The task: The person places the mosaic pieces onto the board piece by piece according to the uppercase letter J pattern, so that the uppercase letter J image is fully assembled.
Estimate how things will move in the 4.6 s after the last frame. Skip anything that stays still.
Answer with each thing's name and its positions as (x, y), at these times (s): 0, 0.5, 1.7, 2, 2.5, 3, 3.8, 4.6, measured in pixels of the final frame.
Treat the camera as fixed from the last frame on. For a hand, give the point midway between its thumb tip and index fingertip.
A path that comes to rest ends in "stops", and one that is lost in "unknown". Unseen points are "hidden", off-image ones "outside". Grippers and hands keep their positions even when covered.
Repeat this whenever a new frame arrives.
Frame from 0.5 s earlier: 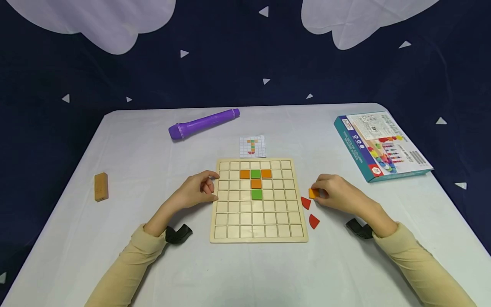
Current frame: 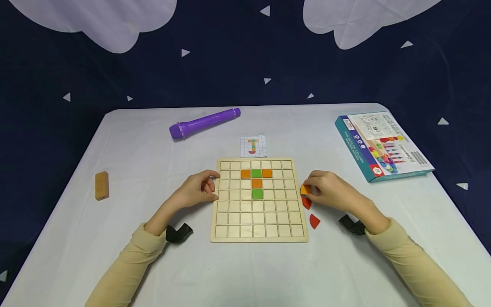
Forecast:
orange square tile: (305, 189) (293, 193) (268, 204) (264, 205) (260, 206) stops
right hand: (306, 192) (294, 195) (271, 207) (267, 209) (263, 208) (260, 208) (271, 198) (298, 193)

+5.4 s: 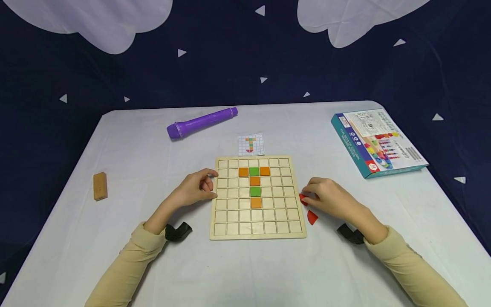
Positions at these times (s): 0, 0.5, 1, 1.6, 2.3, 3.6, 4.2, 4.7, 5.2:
red quarter-circle tile: (303, 199) (304, 199) (305, 198) (292, 196) (272, 202) (245, 214) stops
right hand: (303, 199) (304, 203) (306, 201) (292, 200) (273, 203) (248, 218) (247, 217) (256, 212) (276, 203)

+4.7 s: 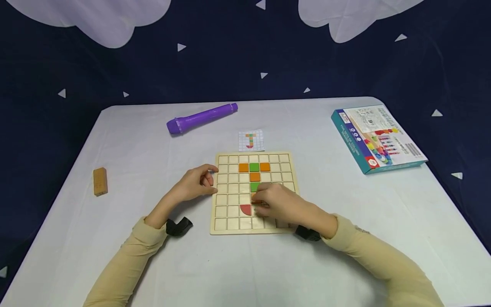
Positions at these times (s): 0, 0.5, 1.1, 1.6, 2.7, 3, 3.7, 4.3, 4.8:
red quarter-circle tile: (312, 213) (312, 213) (312, 213) (312, 213) (320, 209) (317, 207) (288, 197) (274, 204) (262, 207)
right hand: (257, 208) (276, 199) (298, 200) (308, 206) (317, 213) (311, 209) (287, 202) (275, 204) (264, 207)

